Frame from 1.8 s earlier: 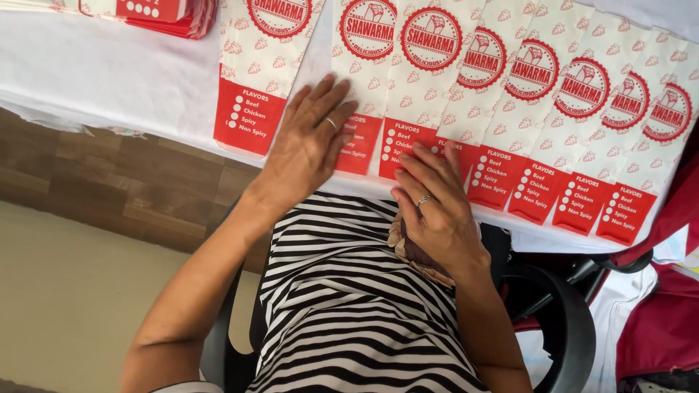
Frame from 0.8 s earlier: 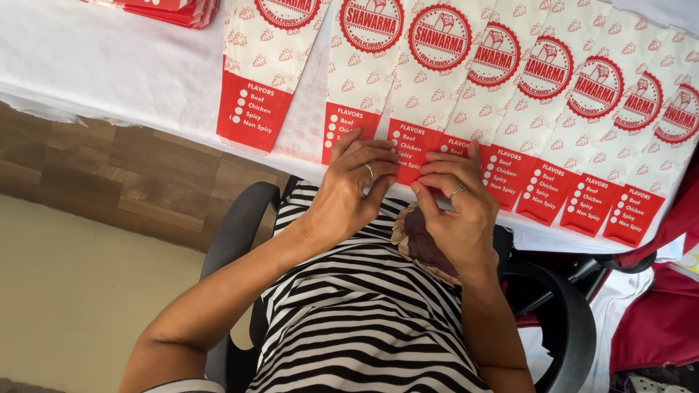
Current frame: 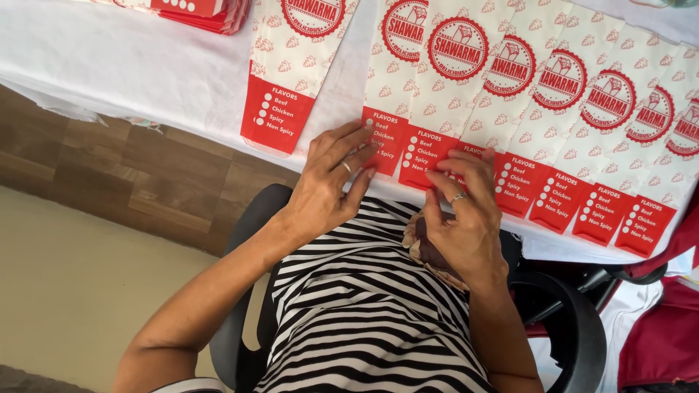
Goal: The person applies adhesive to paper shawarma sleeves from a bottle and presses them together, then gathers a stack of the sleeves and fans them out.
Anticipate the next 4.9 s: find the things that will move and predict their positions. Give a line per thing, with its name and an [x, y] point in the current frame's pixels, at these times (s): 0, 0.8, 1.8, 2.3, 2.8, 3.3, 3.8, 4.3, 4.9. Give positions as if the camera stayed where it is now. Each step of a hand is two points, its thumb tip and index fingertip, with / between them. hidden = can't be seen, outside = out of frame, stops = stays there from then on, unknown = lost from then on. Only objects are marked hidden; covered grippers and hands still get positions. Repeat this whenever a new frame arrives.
red and white shawarma sleeve: [295, 52] [295, 52] [294, 56] [330, 55] [343, 62] [346, 62] [349, 62] stops
left hand: [375, 167]/[377, 150] [364, 170]/[366, 164] [298, 127]/[282, 110] [336, 126]/[326, 117] [332, 141]/[328, 121] [313, 160]/[309, 151] [312, 146]/[312, 142] [248, 152]/[246, 135] [247, 144]/[248, 126]
right hand: [430, 186]/[428, 171] [378, 177]/[384, 174] [384, 173]/[387, 168] [384, 173]/[377, 159] [381, 171]/[373, 154] [328, 167]/[333, 160] [335, 154]/[340, 153] [332, 157]/[325, 156] [268, 153]/[273, 140]

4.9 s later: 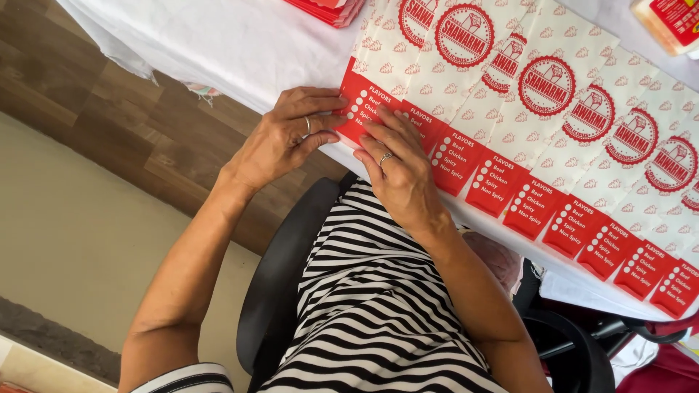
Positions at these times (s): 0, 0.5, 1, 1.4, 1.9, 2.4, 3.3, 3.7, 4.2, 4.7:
red and white shawarma sleeve: hidden [364, 46] [372, 32] stops
white glue bottle with red cap: [672, 22] [672, 22] [672, 22] [672, 22] [672, 22] outside outside outside outside outside
left hand: [343, 136]/[348, 119] [345, 142]/[356, 124] [354, 133]/[353, 131] [347, 127]/[353, 123] [351, 122]/[370, 120] [520, 131]/[537, 129] [666, 300]/[664, 290] [645, 302]/[663, 289] [645, 301]/[663, 289] [673, 302]/[666, 288]
right hand: [355, 148]/[362, 136] [358, 149]/[363, 144] [361, 140]/[369, 141] [369, 145]/[376, 145] [512, 83]/[516, 79] unknown

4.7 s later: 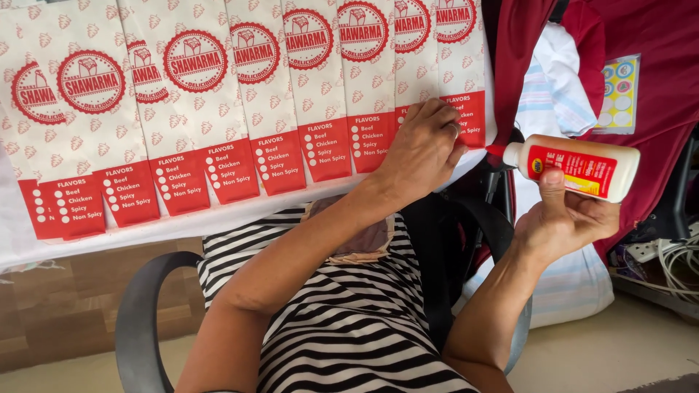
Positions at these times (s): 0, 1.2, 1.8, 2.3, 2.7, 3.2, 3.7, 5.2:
white glue bottle with red cap: [571, 167] [575, 172] [478, 165] [517, 171] [498, 167] [514, 166] [479, 168] [477, 168]
left hand: [463, 144]/[450, 137] [403, 126]/[423, 132] [410, 169]/[415, 143] [424, 158]/[410, 143] [395, 147]/[407, 147] [394, 146]/[406, 145] [375, 164]/[370, 160] [353, 161]/[378, 148]
right hand: [549, 164]/[576, 162] [557, 170]/[585, 165] [458, 175]/[496, 160] [499, 174]/[523, 169] [479, 172]/[503, 164] [493, 168]/[516, 166] [465, 175]/[490, 161] [461, 174]/[483, 168]

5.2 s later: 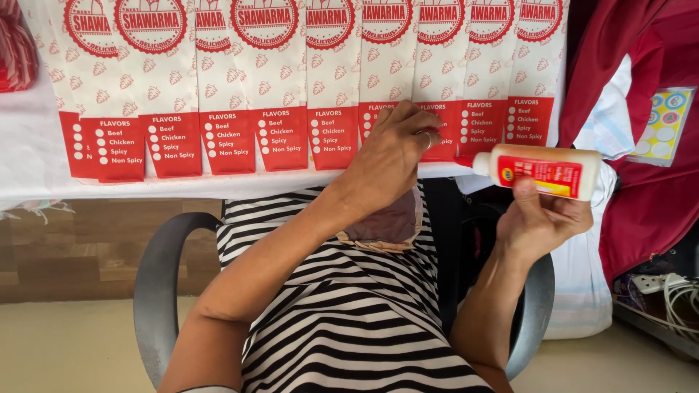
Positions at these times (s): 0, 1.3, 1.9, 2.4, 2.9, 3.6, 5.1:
white glue bottle with red cap: [540, 172] [495, 164] [489, 162] [434, 152] [417, 151] [425, 151] [358, 146]
left hand: [407, 146]/[437, 136] [383, 160]/[380, 145] [366, 145]/[376, 145] [326, 167]/[324, 153] [330, 172]/[324, 149] [311, 151]/[322, 153] [268, 161]/[267, 158]
right hand: [522, 177]/[544, 174] [475, 168]/[508, 147] [471, 170]/[508, 151] [418, 167]/[452, 139] [402, 171]/[431, 141] [410, 167]/[442, 141] [347, 166]/[373, 131]

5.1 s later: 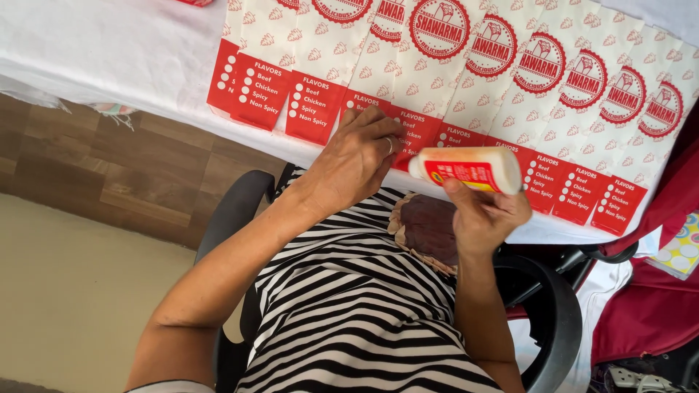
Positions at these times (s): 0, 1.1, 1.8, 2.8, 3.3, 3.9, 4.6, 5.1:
white glue bottle with red cap: [466, 169] [398, 138] [409, 145] [371, 126] [388, 124] [367, 125] [401, 129] [320, 103]
left hand: [395, 156]/[397, 153] [342, 165]/[350, 138] [341, 142]/[353, 136] [295, 148]/[301, 122] [298, 144]/[300, 122] [289, 135]/[304, 123] [266, 119]/[292, 116] [236, 132]/[238, 112]
right hand: [448, 184]/[487, 162] [386, 156]/[416, 128] [396, 164]/[429, 136] [356, 148]/[381, 115] [372, 144]/[402, 112] [356, 144]/[381, 113] [385, 139]/[417, 111] [311, 118]/[325, 99]

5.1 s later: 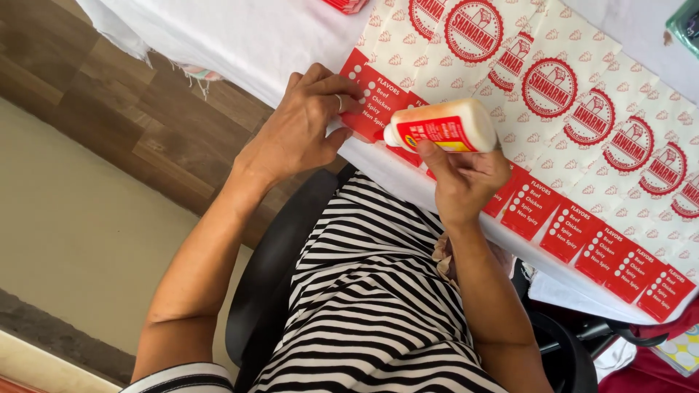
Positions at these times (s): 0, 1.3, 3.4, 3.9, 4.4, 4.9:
white glue bottle with red cap: [440, 129] [408, 117] hidden hidden hidden hidden
left hand: [345, 133]/[354, 115] [342, 121]/[360, 113] [666, 259]/[624, 246] [669, 316]/[688, 310] [648, 309]/[650, 302] [661, 303]/[652, 298]
right hand: [426, 140]/[446, 126] [395, 130]/[418, 115] outside [689, 326]/outside [694, 331]/[694, 324] [698, 318]/outside

